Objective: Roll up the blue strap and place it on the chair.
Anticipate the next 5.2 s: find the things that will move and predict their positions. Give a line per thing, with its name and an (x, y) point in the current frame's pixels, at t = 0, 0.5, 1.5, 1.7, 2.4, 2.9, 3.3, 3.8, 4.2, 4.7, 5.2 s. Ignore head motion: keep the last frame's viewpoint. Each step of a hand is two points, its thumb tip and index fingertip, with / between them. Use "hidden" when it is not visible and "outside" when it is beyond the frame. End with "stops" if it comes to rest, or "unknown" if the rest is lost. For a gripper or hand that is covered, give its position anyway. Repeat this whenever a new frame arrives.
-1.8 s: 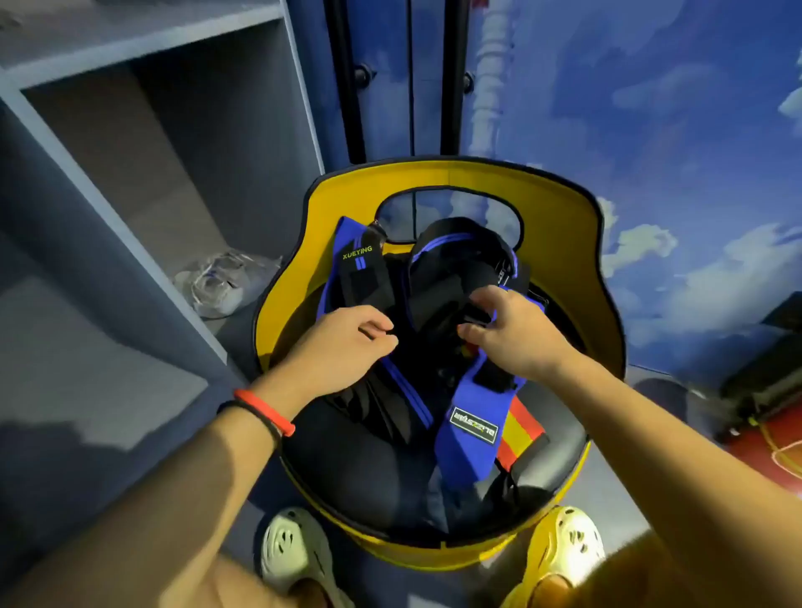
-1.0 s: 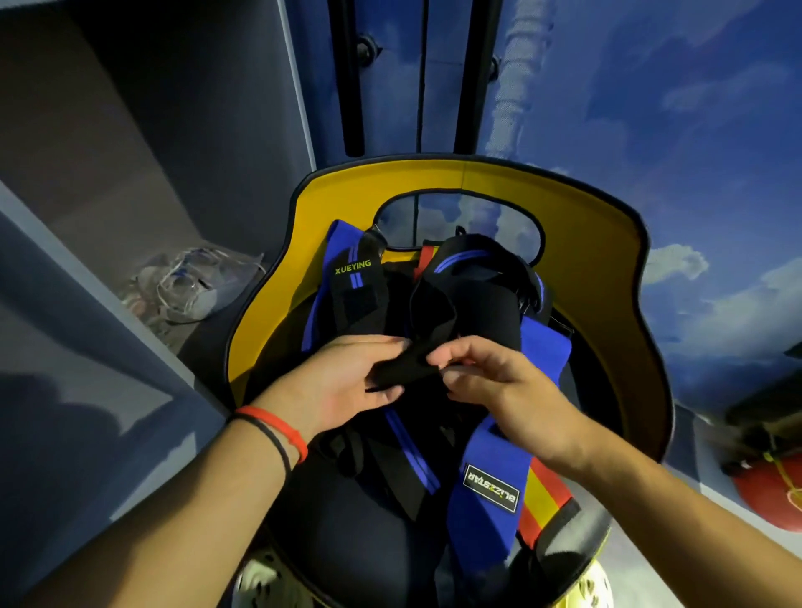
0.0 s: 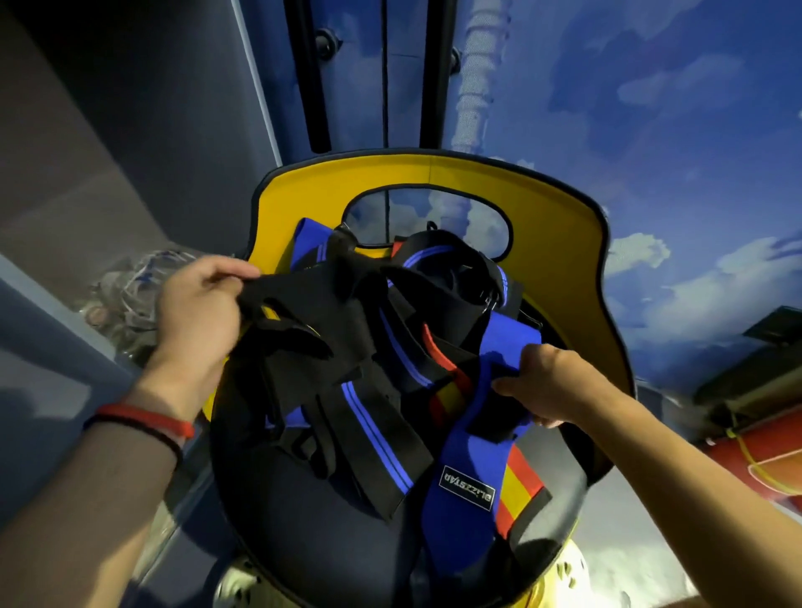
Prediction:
blue wrist strap: (486, 420) (471, 393) (514, 407) (521, 408) (494, 433) (326, 428) (393, 398) (517, 327) (494, 389) (477, 360) (473, 374)
black strap with yellow logo: (313, 307) (324, 292) (325, 248) (321, 256) (334, 300) (271, 276) (269, 284) stops
black strap with blue stripes: (370, 432) (370, 432) (370, 432) (370, 432) (376, 452) (248, 430) (257, 416) stops
red and yellow striped strap: (516, 489) (516, 489) (516, 489) (516, 489) (516, 489) (516, 489) (516, 489) (415, 415) (349, 416) (316, 394) (316, 394)
left hand: (237, 281)/(260, 270) (266, 304)/(284, 296) (248, 323)/(250, 280) (256, 353)/(240, 299) (372, 420)/(340, 340) (267, 355)/(277, 315) (356, 302)/(354, 323) (377, 406)/(394, 387) (295, 408)/(312, 405) (494, 447)/(482, 432) (450, 393)/(464, 377)
right hand: (494, 381)/(526, 392) (477, 323)/(484, 306) (549, 340)/(540, 325) (555, 321)/(539, 306) (486, 379)/(484, 390) (322, 377)/(347, 369) (426, 366)/(432, 337) (556, 297)/(541, 227) (521, 377)/(501, 350) (495, 335)/(515, 307) (500, 323)/(490, 340)

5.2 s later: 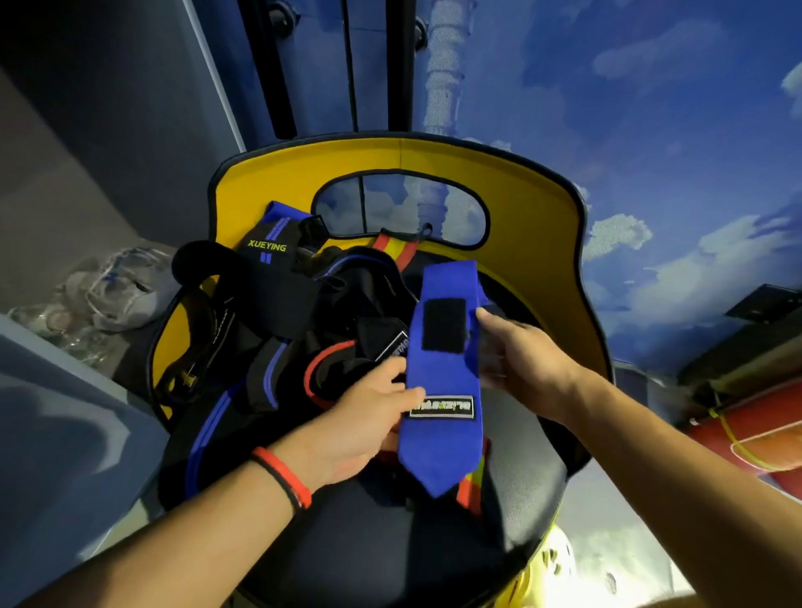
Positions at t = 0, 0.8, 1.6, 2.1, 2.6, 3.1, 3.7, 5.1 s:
blue wrist strap: (445, 370) (463, 368) (450, 288) (469, 353) (468, 402) (479, 402) (463, 404) (463, 404)
blue wrist strap: (284, 212) (284, 212) (284, 212) (284, 212) (284, 212) (284, 212) (283, 211) (326, 140)
red and yellow striped strap: (323, 370) (347, 481) (385, 501) stops
left hand: (422, 390)/(437, 373) (355, 449)/(353, 426) (433, 298)/(439, 320) (432, 241)/(440, 258) (438, 297)/(417, 276) (373, 419)/(379, 398) (293, 242)/(265, 225) (299, 190)/(287, 173)
right hand: (473, 315)/(463, 334) (484, 411)/(472, 402) (507, 341)/(503, 328) (464, 374)/(456, 382) (465, 452)/(480, 462) (489, 441)/(509, 456) (364, 348)/(366, 330) (314, 174)/(328, 160)

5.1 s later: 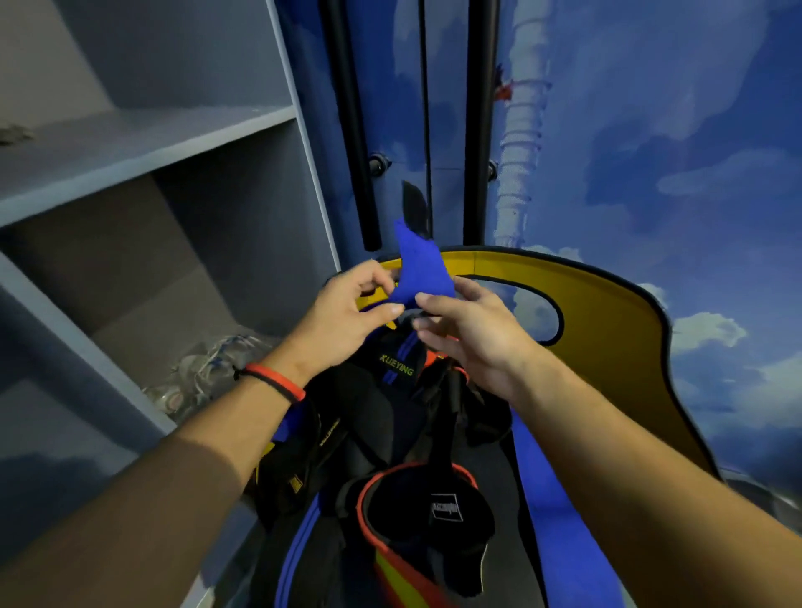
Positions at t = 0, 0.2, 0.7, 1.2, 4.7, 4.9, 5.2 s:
blue wrist strap: (422, 270) (426, 274) (468, 328) (469, 373) (575, 536) stops
red and yellow striped strap: (395, 570) (395, 570) (395, 570) (395, 570) (395, 570) (465, 566) (440, 529)
left hand: (399, 310)/(392, 299) (415, 358)/(390, 307) (412, 406)/(400, 376) (398, 290)/(403, 283) unknown
right hand: (415, 300)/(423, 285) (435, 285)/(428, 289) (506, 320)/(498, 316) (605, 425)/(555, 405) (544, 449)/(562, 414) (547, 434)/(552, 391) (563, 440)/(560, 419)

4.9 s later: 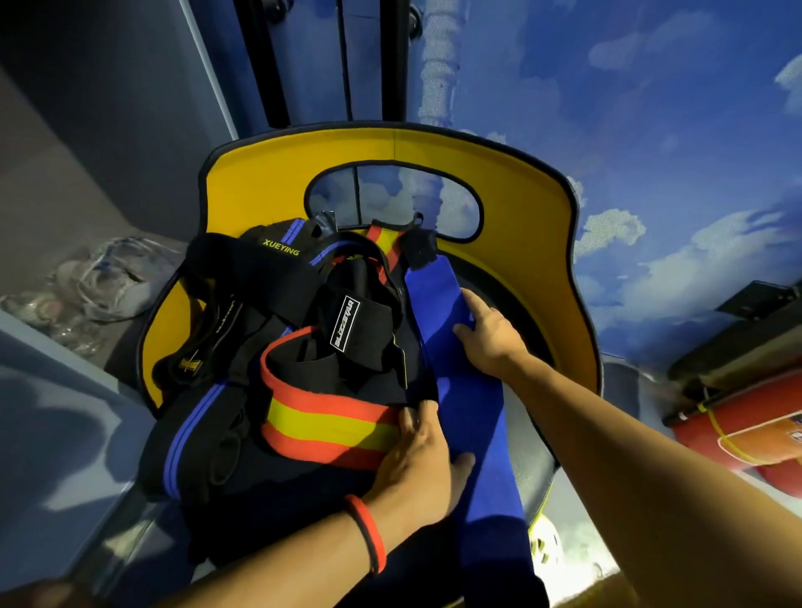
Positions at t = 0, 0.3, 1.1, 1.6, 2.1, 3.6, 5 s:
blue wrist strap: (476, 420) (476, 420) (496, 387) (458, 389) (493, 376) (454, 384) (446, 413)
blue wrist strap: (474, 414) (474, 409) (477, 384) (452, 388) (488, 376) (451, 374) (444, 399)
red and yellow striped strap: (332, 426) (329, 404) (290, 462) stops
left hand: (470, 450)/(439, 407) (462, 380)/(415, 352) (450, 275)/(424, 208) (426, 273)/(393, 216) (467, 267)/(474, 273) (438, 323)/(434, 313) (416, 526)/(415, 520)
right hand: (457, 323)/(466, 283) (471, 328)/(471, 310) (482, 250)/(497, 240) (451, 245)/(448, 258) (479, 264)/(466, 279) (460, 348)/(450, 360) (447, 561)/(443, 519)

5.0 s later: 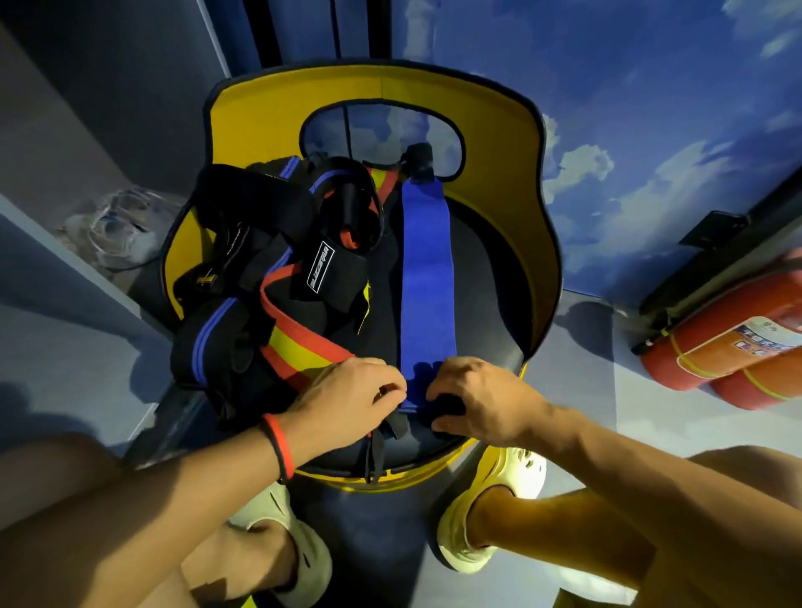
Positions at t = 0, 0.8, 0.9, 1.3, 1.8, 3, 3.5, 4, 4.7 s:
blue wrist strap: (427, 295) (427, 297) (428, 296) (428, 288) (427, 287) (428, 278) (432, 277) (438, 286) (439, 282)
blue wrist strap: (427, 295) (427, 297) (428, 296) (428, 288) (427, 287) (428, 278) (432, 277) (438, 286) (439, 282)
left hand: (405, 391)/(405, 389) (415, 399)/(411, 381) (411, 400)/(407, 384) (410, 378)/(409, 373) (408, 367)/(415, 365) (413, 338)/(413, 342) (413, 359)/(414, 336) (421, 345)/(414, 349) (436, 363)/(419, 339)
right hand: (431, 418)/(428, 394) (452, 416)/(438, 384) (454, 412)/(440, 383) (450, 383)/(441, 371) (444, 389)/(442, 372) (449, 359)/(445, 342) (444, 356)/(443, 345) (447, 378)/(453, 351) (446, 351)/(456, 336)

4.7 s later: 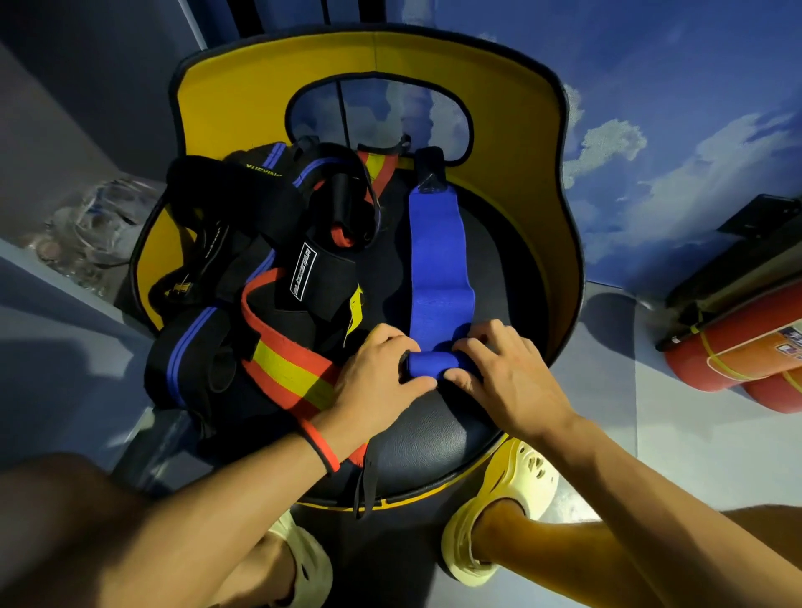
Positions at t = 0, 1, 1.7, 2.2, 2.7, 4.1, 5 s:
blue wrist strap: (440, 288) (438, 288) (431, 306) (430, 306) (442, 307) (430, 317) (432, 310)
blue wrist strap: (440, 288) (438, 288) (431, 306) (430, 306) (442, 307) (430, 317) (432, 310)
left hand: (436, 380)/(418, 352) (438, 358)/(417, 344) (429, 344)/(403, 333) (419, 341)/(424, 328) (424, 364)/(418, 331) (421, 337)/(397, 344) (430, 313)/(408, 337)
right hand: (447, 369)/(460, 348) (448, 369)/(456, 339) (446, 370)/(445, 360) (449, 391)/(441, 344) (446, 351)/(455, 342) (444, 394)/(438, 339) (448, 345)/(450, 327)

